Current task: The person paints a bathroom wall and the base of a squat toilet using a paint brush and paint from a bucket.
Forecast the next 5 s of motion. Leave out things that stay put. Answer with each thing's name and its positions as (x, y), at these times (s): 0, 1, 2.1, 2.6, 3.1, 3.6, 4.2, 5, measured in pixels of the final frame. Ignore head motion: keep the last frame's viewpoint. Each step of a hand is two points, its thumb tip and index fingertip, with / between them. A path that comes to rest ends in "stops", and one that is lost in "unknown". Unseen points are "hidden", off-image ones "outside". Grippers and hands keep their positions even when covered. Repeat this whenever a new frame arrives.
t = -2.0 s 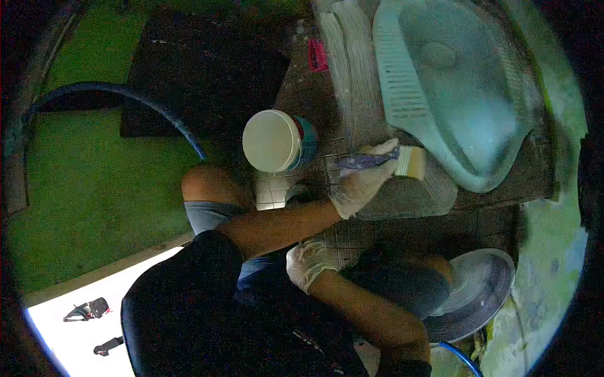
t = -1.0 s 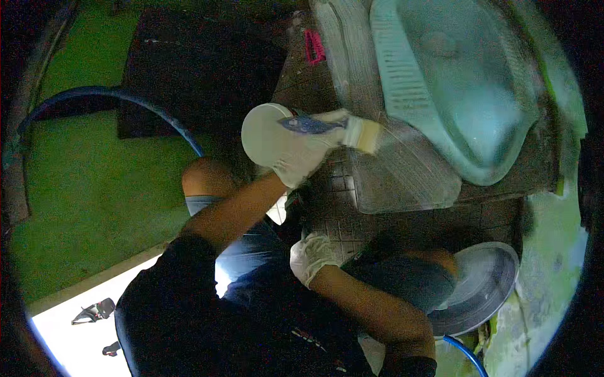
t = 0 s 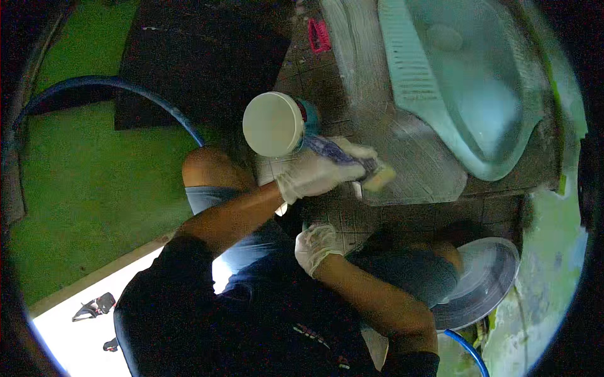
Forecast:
paint brush with blue handle: (353, 162) (355, 118) (378, 121) (407, 164) (425, 176) (407, 153) (412, 158) (352, 103)
left hand: (364, 172)/(374, 161) (363, 132)/(367, 120) (388, 138)/(391, 125) (411, 175)/(418, 165) (428, 187)/(434, 177) (421, 163)/(426, 149) (427, 165)/(433, 149) (363, 106)/(363, 92)
right hand: (307, 244)/(312, 233) (301, 244)/(306, 242) (302, 244)/(305, 240) (300, 248)/(301, 240) (302, 246)/(305, 240) (300, 242)/(306, 236) (310, 239)/(313, 230) (307, 244)/(311, 243)

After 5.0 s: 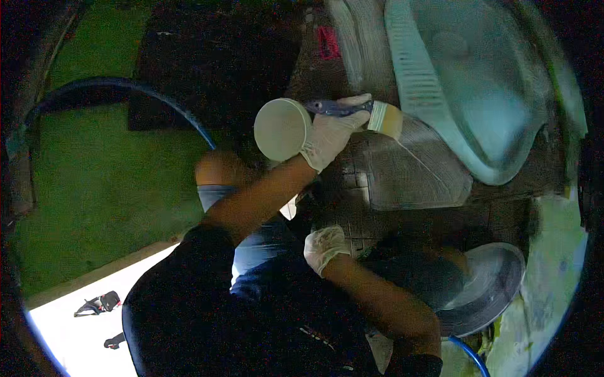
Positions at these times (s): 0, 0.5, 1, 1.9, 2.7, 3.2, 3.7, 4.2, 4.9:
paint brush with blue handle: (357, 111) (409, 159) (360, 75) (386, 172) (412, 187) (406, 169) (418, 182) (446, 222) (439, 179)
left hand: (367, 115)/(367, 100) (421, 166)/(425, 154) (373, 80)/(374, 72) (394, 180)/(405, 172) (415, 194)/(421, 187) (399, 165)/(417, 147) (406, 179)/(434, 154) (444, 223)/(455, 215) (448, 187)/(453, 172)
right hand: (313, 248)/(317, 247) (315, 243)/(320, 239) (316, 247)/(320, 245) (311, 245)/(315, 241) (312, 243)/(316, 241) (309, 243)/(313, 239) (304, 238)/(305, 233) (299, 231)/(302, 227) (310, 243)/(314, 238)

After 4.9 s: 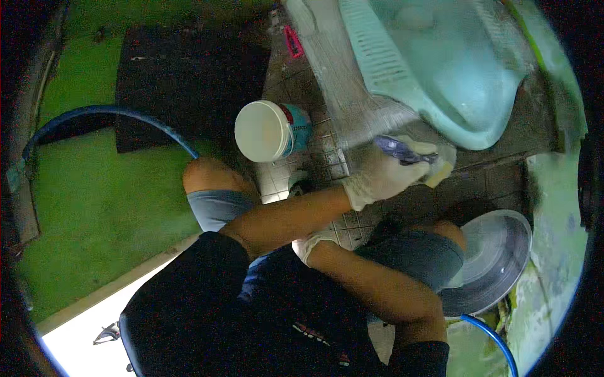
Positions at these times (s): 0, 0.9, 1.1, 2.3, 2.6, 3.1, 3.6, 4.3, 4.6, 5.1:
paint brush with blue handle: (416, 158) (408, 143) (377, 130) (288, 46) (360, 138) (322, 37) (320, 24) (238, 40) (220, 38) (254, 1)
left hand: (427, 165)/(430, 149) (416, 147)/(419, 134) (391, 129)/(392, 116) (305, 49)/(303, 39) (357, 139)/(375, 116) (329, 42)/(328, 36) (317, 32)/(323, 18) (235, 29)/(241, 24) (222, 29)/(231, 20) (263, 17)/(267, 14)
right hand: (303, 242)/(307, 236) (307, 243)/(312, 241) (309, 243)/(313, 241) (310, 243)/(314, 241) (320, 242)/(322, 239) (313, 239)/(320, 239) (314, 242)/(317, 240) (315, 231)/(321, 225) (315, 213)/(317, 212) (321, 216)/(323, 213)

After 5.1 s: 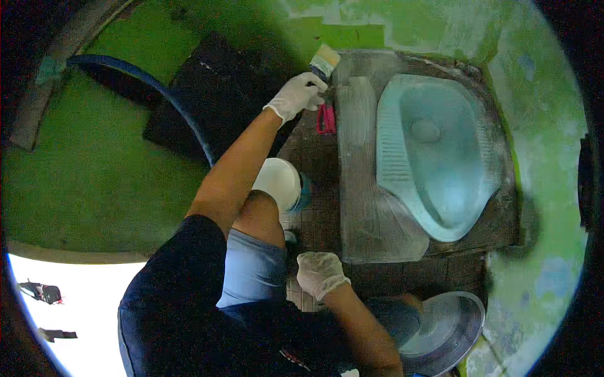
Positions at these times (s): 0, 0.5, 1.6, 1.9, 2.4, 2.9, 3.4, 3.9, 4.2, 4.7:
paint brush with blue handle: (319, 70) (390, 52) (367, 37) (363, 40) (391, 40) (332, 50) (374, 39) (255, 136) (274, 189) (285, 196)
left hand: (320, 87)/(322, 85) (377, 64)/(374, 61) (373, 56)/(369, 57) (354, 52)/(351, 51) (401, 62)/(395, 62) (330, 59)/(325, 59) (369, 54)/(366, 52) (244, 139)/(252, 120) (273, 186)/(268, 178) (286, 193)/(282, 182)
right hand: (305, 270)/(306, 268) (311, 297)/(318, 298) (307, 290)/(318, 297) (317, 288)/(329, 291) (329, 296)/(333, 298) (319, 295)/(333, 297) (319, 269)/(324, 267) (298, 269)/(304, 265) (305, 266)/(309, 264) (312, 260)/(316, 257)

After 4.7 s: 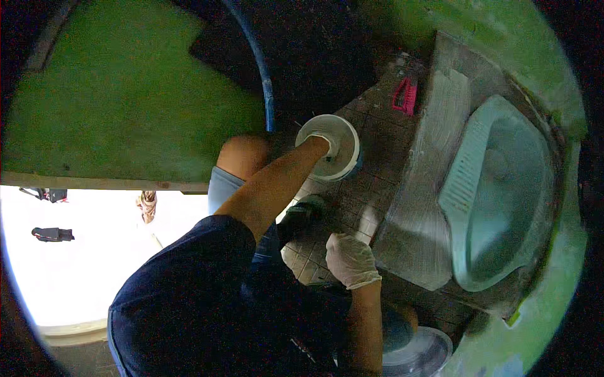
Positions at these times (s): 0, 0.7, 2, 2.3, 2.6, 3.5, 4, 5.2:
paint brush with blue handle: (328, 157) (325, 146) (334, 151) (317, 151) (318, 155) (460, 40) (482, 47) (507, 70)
left hand: (331, 156)/(330, 142) (317, 149)/(314, 140) (310, 158)/(304, 152) (310, 162)/(303, 157) (309, 171)/(311, 165) (442, 42)/(439, 39) (486, 72)/(481, 66) (493, 74)/(488, 69)
right hand: (334, 246)/(339, 245) (331, 243)/(335, 242) (343, 235)/(346, 235) (345, 229)/(344, 231) (331, 250)/(332, 249) (338, 269)/(343, 266) stops

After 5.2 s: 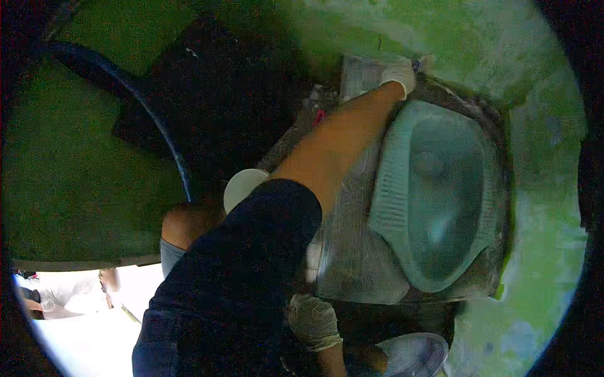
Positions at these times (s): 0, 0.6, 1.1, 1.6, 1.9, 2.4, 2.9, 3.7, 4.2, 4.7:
paint brush with blue handle: (418, 65) (407, 67) (337, 58) (347, 46) (321, 43) (393, 51) (360, 38) (346, 249) (288, 219) (334, 67)
left hand: (404, 74)/(399, 71) (394, 76)/(392, 70) (335, 69)/(331, 66) (349, 60)/(347, 59) (324, 64)/(321, 65) (382, 63)/(380, 64) (372, 61)/(369, 61) (328, 266)/(329, 253) (251, 209)/(255, 206) (331, 94)/(331, 86)
right hand: (290, 309)/(296, 307) (297, 309)/(301, 307) (304, 311)/(308, 309) (306, 311)/(308, 309) (304, 311)/(306, 309) (306, 310)/(307, 308) (301, 308)/(303, 306) (296, 313)/(299, 304) outside/(319, 372) outside

